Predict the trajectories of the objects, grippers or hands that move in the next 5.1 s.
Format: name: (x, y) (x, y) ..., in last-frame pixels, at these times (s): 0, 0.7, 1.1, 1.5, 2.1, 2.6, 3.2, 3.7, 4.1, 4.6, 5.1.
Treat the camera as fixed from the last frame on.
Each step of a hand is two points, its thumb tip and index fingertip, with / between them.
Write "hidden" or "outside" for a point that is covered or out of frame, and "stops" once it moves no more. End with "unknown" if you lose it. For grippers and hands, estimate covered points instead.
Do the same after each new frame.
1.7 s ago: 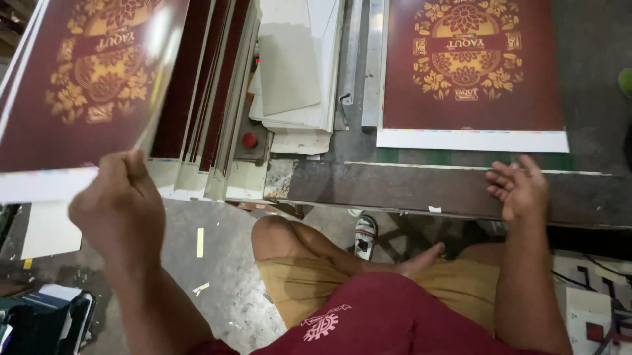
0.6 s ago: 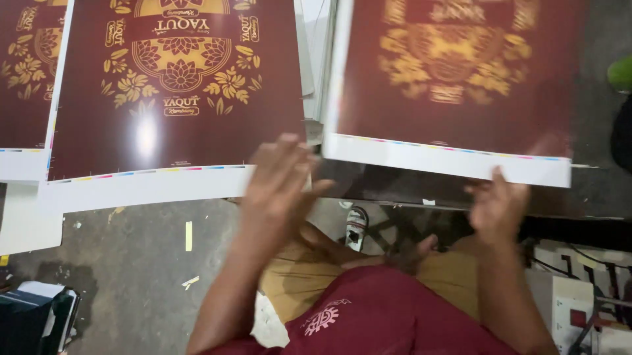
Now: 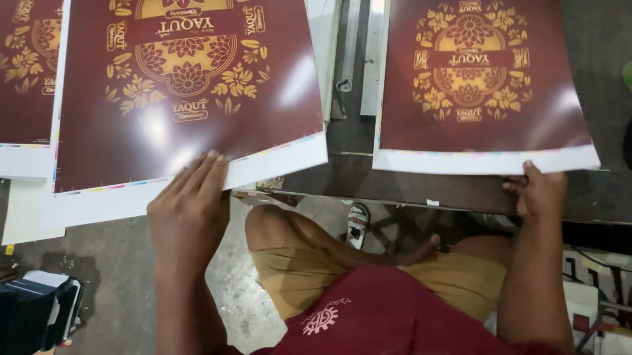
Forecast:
maroon and gold printed sheet: (471, 64) (512, 17) (512, 17) (512, 17) hidden hidden hidden hidden hidden hidden hidden
maroon and gold printed sheet: (188, 39) (329, 35) (393, 78) (431, 78) (478, 70) (474, 5) outside hidden hidden hidden hidden
maroon and gold printed sheet: (28, 44) (28, 44) (28, 44) (28, 44) (28, 44) (97, 29) (251, 4) (451, 63) (483, 65) outside outside
maroon and gold printed sheet: hidden hidden hidden hidden hidden hidden (101, 7) (101, 7) (101, 7) (123, 30) (168, 11)
left hand: (219, 177)/(219, 156) (362, 177)/(369, 151) (385, 193)/(387, 173) (259, 148)/(258, 124) (173, 154)/(143, 152) (156, 142)/(142, 170) (402, 165)/(392, 167) (236, 154)/(220, 143) (196, 167)/(162, 151) (182, 163)/(170, 162) (269, 138)/(260, 138)
right hand: (527, 162)/(530, 153) (416, 173)/(416, 149) (423, 184)/(423, 165) (494, 190)/(506, 176) (528, 175)/(537, 165) (526, 92)/(524, 89) (368, 194)/(373, 159) (536, 187)/(543, 176) (550, 170)/(561, 159) (529, 98)/(540, 92) (409, 153)/(408, 134)

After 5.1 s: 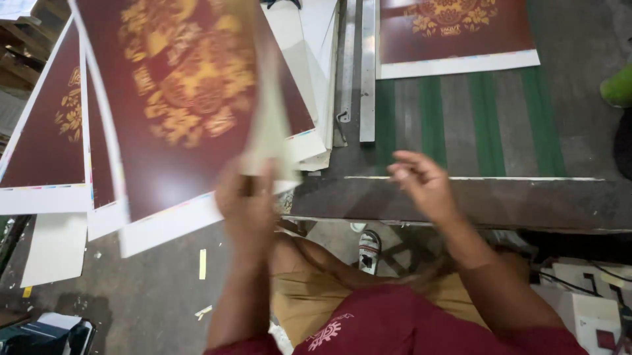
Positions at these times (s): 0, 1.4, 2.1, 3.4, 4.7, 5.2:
maroon and gold printed sheet: (183, 64) (451, 42) (438, 26) hidden hidden hidden
maroon and gold printed sheet: (102, 168) (175, 77) (345, 82) (453, 39) hidden hidden
maroon and gold printed sheet: (51, 113) (51, 113) (51, 113) (131, 89) (437, 93) (455, 83)
maroon and gold printed sheet: hidden hidden hidden hidden (143, 81) (158, 82)
left hand: (268, 163)/(260, 163) (219, 179)/(208, 167) (375, 209)/(364, 184) (189, 194)/(180, 212) (263, 198)/(212, 161) (217, 194)/(212, 175)
right hand: (401, 171)/(398, 154) (505, 112)/(502, 111) (425, 164)/(426, 155) (490, 118)/(494, 112) (509, 188)/(507, 181) (516, 173)/(518, 165)

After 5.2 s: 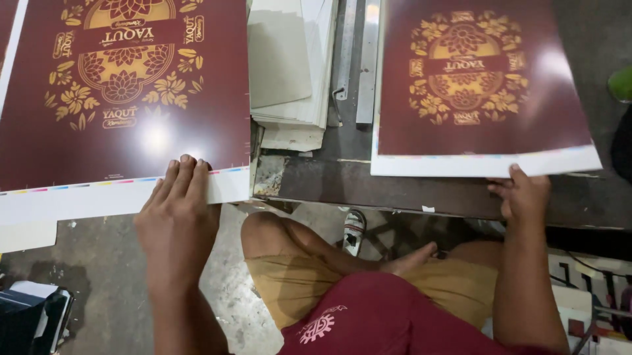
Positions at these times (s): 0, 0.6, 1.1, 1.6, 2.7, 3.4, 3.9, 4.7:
maroon and gold printed sheet: (467, 67) outside outside outside hidden hidden hidden hidden
maroon and gold printed sheet: (128, 44) (120, 20) (157, 10) (429, 11) outside outside hidden hidden
maroon and gold printed sheet: hidden hidden (268, 80) (158, 23) (166, 41) (401, 36) (483, 56) outside
maroon and gold printed sheet: hidden hidden hidden hidden (265, 120) (191, 27) (189, 41) (192, 36)
left hand: (202, 180)/(196, 159) (202, 186)/(197, 165) (226, 161)/(228, 165) (365, 182)/(354, 149) (182, 192)/(178, 177) (369, 209)/(360, 183) (221, 181)/(219, 164) (198, 190)/(206, 171)
right hand: (514, 166)/(517, 158) (503, 35)/(497, 37) (419, 103)/(416, 90) (473, 135)/(479, 122) (470, 90)/(482, 81) (478, 146)/(481, 133) (522, 150)/(530, 139) (486, 75)/(486, 72)

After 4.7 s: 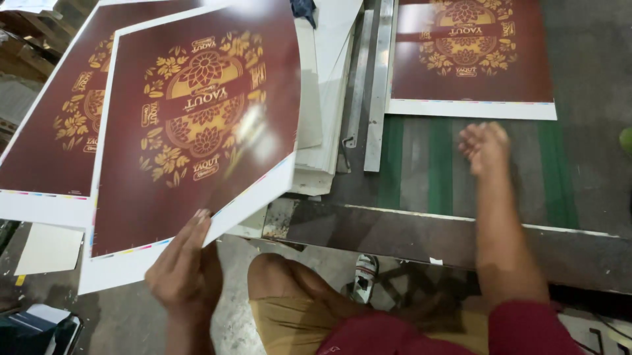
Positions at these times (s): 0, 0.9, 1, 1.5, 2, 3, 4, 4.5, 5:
maroon and gold printed sheet: (204, 104) (485, 126) (479, 127) (464, 71) (468, 39) hidden hidden hidden hidden
maroon and gold printed sheet: (69, 99) (69, 99) (69, 99) (69, 99) (154, 68) (434, 84) (473, 33) (480, 35) hidden
maroon and gold printed sheet: hidden hidden hidden hidden hidden (146, 69) (137, 76) (179, 80) (336, 67)
maroon and gold printed sheet: hidden hidden hidden hidden hidden hidden hidden (254, 147) (205, 158)
left hand: (198, 234)/(206, 218) (233, 211)/(179, 185) (229, 213)/(177, 191) (180, 216)/(139, 205) (166, 213)/(151, 212) (305, 199)/(298, 186) (154, 206)/(147, 226) (197, 162)/(199, 172) (409, 229)/(397, 188)
right hand: (485, 125)/(486, 121) (529, 236)/(534, 227) (524, 228)/(531, 218) (505, 137)/(503, 132) (503, 95)/(495, 96) (504, 196)/(512, 183) (519, 98)/(515, 97) (382, 196)/(378, 177) (411, 184)/(412, 172)

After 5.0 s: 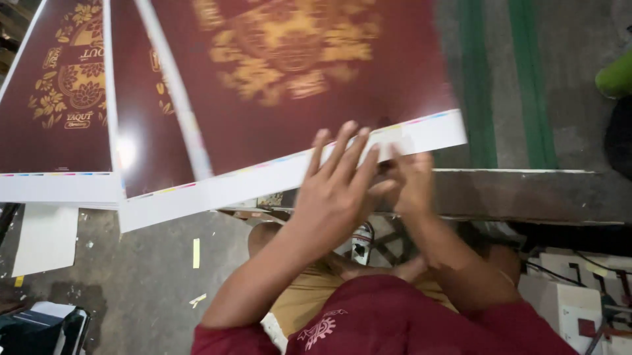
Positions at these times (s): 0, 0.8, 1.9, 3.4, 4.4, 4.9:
maroon and gold printed sheet: (296, 25) (451, 12) hidden hidden hidden hidden
maroon and gold printed sheet: (146, 108) (221, 59) (454, 59) outside hidden hidden
maroon and gold printed sheet: (69, 69) (69, 69) (69, 69) (329, 47) (444, 38) outside
maroon and gold printed sheet: hidden hidden hidden (103, 47) (94, 66) (179, 49)
left hand: (388, 186)/(372, 146) (237, 207)/(222, 179) (257, 165)/(247, 143) (398, 191)/(380, 158) (141, 169)/(137, 196) (296, 163)/(295, 161)
right hand: (393, 147)/(394, 136) (505, 85)/(509, 78) (502, 164)/(511, 158) (418, 172)/(415, 160) (506, 102)/(504, 101) (380, 185)/(377, 163)

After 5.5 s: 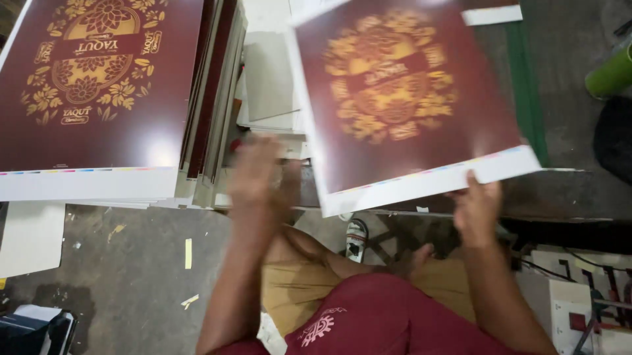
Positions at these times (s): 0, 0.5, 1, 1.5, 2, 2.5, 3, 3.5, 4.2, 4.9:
maroon and gold printed sheet: (388, 77) (452, 91) (443, 34) (453, 3) (453, 3) hidden hidden hidden hidden hidden
maroon and gold printed sheet: (98, 49) (98, 49) (96, 60) (137, 51) (333, 55) (458, 91) (448, 45) (438, 2) (438, 2) hidden
maroon and gold printed sheet: hidden hidden hidden (97, 55) (97, 55) (97, 55) (97, 62) (85, 65) (354, 38) (443, 49)
left hand: (295, 162)/(281, 143) (180, 182)/(131, 177) (147, 169)/(143, 200) (228, 168)/(223, 165) (373, 195)/(362, 169) (177, 180)/(124, 175) (165, 171)/(160, 199) (127, 172)/(132, 193) (383, 211)/(376, 177) (197, 180)/(149, 168)
right hand: (469, 170)/(473, 160) (520, 182)/(527, 172) (495, 96)/(499, 90) (404, 165)/(401, 153) (423, 171)/(428, 157) (524, 184)/(530, 175) (502, 120)/(505, 115) (461, 116)/(483, 96) (428, 188)/(422, 184) (501, 135)/(499, 125)

